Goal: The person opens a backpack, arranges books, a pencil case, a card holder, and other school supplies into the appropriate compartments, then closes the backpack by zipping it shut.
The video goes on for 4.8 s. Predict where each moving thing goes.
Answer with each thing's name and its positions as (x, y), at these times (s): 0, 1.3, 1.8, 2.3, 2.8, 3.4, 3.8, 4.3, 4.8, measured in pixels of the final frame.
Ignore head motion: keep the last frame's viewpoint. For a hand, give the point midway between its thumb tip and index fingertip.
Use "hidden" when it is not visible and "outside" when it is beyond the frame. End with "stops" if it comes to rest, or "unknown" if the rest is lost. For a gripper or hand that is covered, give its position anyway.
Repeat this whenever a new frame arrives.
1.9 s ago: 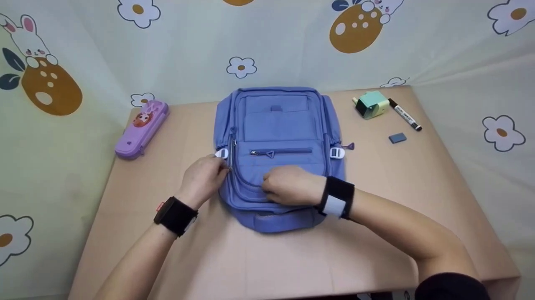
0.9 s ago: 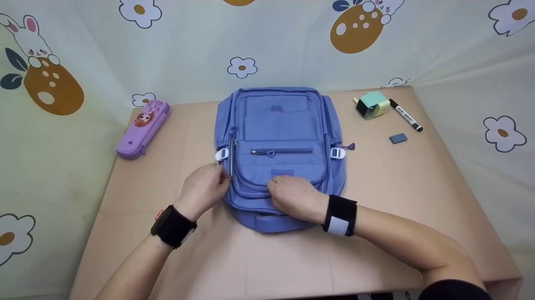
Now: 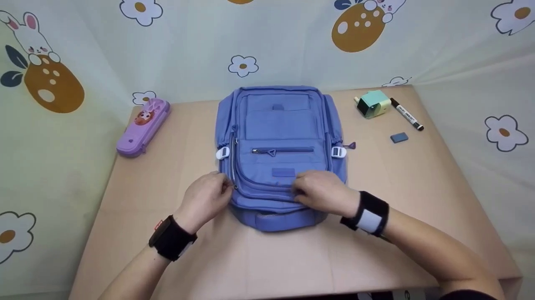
left hand: (225, 191) (247, 204) (248, 203) (246, 205) (268, 205) (284, 207) (263, 194) (259, 201) (258, 198)
right hand: (293, 199) (302, 194) (310, 195) (319, 193) (318, 188) (317, 188) (317, 191) (282, 204) (282, 210)

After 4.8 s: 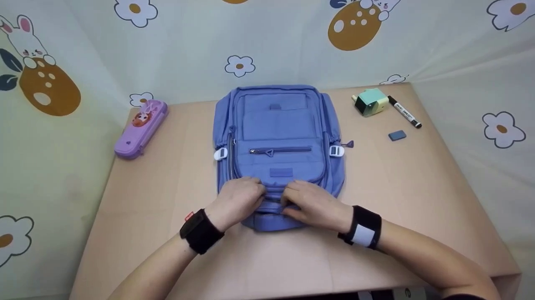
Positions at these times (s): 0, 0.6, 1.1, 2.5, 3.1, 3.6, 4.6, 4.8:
left hand: (257, 199) (255, 197) (255, 197) (276, 197) (276, 197) (287, 198) (294, 194) (293, 195)
right hand: (280, 210) (293, 200) (313, 195) (306, 200) (329, 186) (330, 186) (332, 177) (332, 169)

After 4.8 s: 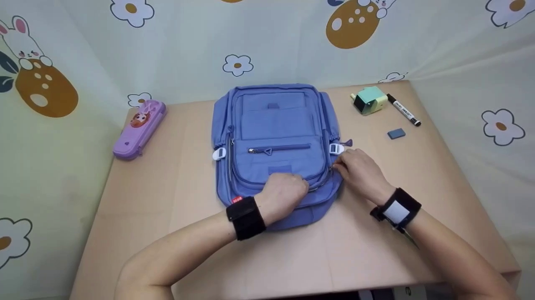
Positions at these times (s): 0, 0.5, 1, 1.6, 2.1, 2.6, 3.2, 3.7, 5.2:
left hand: (292, 194) (292, 194) (292, 195) (292, 195) (293, 194) (292, 195) (291, 199) (291, 200) (287, 161)
right hand: (332, 168) (332, 163) (331, 163) (330, 158) (330, 159) (330, 158) (332, 140) (330, 134) (314, 143)

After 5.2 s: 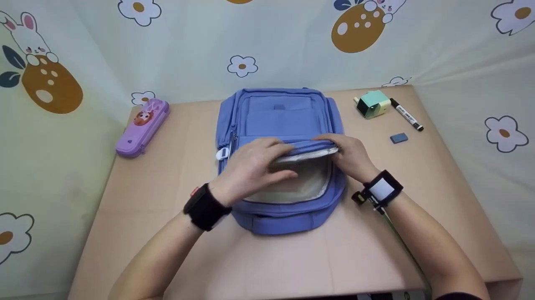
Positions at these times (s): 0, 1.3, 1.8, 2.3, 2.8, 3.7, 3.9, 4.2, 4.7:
mint green pencil sharpener: (373, 104) (373, 104) (373, 104) (372, 102) (371, 101) (377, 99) (353, 116) (353, 114) (330, 144)
left hand: (291, 163) (236, 128) stops
right hand: (317, 145) (339, 114) (376, 108) (376, 103) (373, 104) (383, 104) (363, 123) (363, 120) (342, 148)

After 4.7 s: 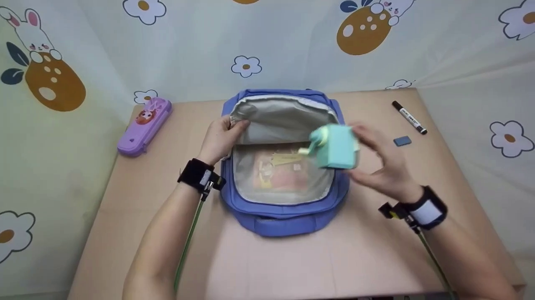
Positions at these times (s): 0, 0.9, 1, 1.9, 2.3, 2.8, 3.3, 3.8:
mint green pencil sharpener: (336, 147) (311, 163) (310, 163) (318, 164) stops
left hand: (240, 129) (240, 130) (240, 130) (240, 132) (242, 131) (201, 117) (135, 137) (131, 145)
right hand: (347, 151) (316, 166) (320, 162) (322, 128) (325, 124) stops

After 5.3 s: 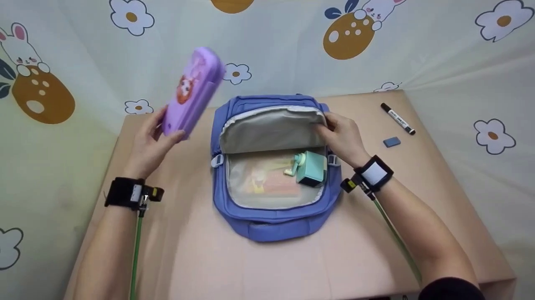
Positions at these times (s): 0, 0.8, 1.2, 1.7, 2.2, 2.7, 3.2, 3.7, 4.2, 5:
purple pencil case: (192, 94) (254, 170) (257, 167) (260, 161) (262, 161) (261, 164) (261, 164) (261, 164) hidden hidden
left hand: (172, 122) (227, 178) (232, 174) (241, 174) (250, 173) (263, 151) (238, 149) (241, 171) (246, 194) (247, 203)
right hand: (312, 124) (313, 124) (314, 122) (313, 123) (314, 125) (312, 130) (314, 138) (321, 164) (321, 189) (315, 198)

